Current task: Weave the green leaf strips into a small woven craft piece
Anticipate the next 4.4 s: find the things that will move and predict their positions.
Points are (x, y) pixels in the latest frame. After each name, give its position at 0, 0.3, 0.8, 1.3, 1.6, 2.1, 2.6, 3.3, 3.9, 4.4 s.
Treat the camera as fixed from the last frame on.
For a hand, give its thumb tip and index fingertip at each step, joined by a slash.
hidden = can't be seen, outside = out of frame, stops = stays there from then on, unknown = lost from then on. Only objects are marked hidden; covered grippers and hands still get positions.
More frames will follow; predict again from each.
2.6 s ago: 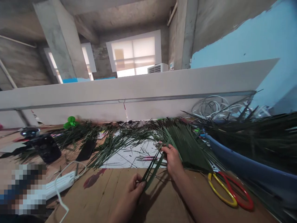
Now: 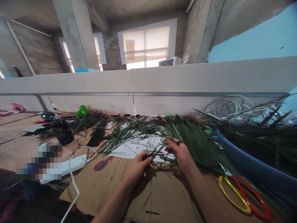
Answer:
green leaf strips: (156, 153) (157, 154) (156, 155) (157, 154) (155, 152) (156, 153) (157, 152) (157, 152) (163, 146) (161, 145)
left hand: (155, 157)/(152, 159) (156, 159)/(152, 161) (152, 158)/(149, 160) (152, 160)/(150, 162) (150, 158)/(149, 160) (151, 160)/(149, 160) (151, 160)/(150, 162) (152, 159)/(150, 161) (163, 154)/(161, 155) (160, 153)/(159, 156)
right hand: (167, 139)/(166, 138) (168, 138)/(165, 140) (170, 138)/(165, 147) (169, 139)/(168, 143) (163, 146)/(162, 143) (164, 146)/(162, 146) (167, 143)/(166, 144) (165, 145)/(160, 142) (171, 136)/(168, 135) (168, 133)/(163, 132)

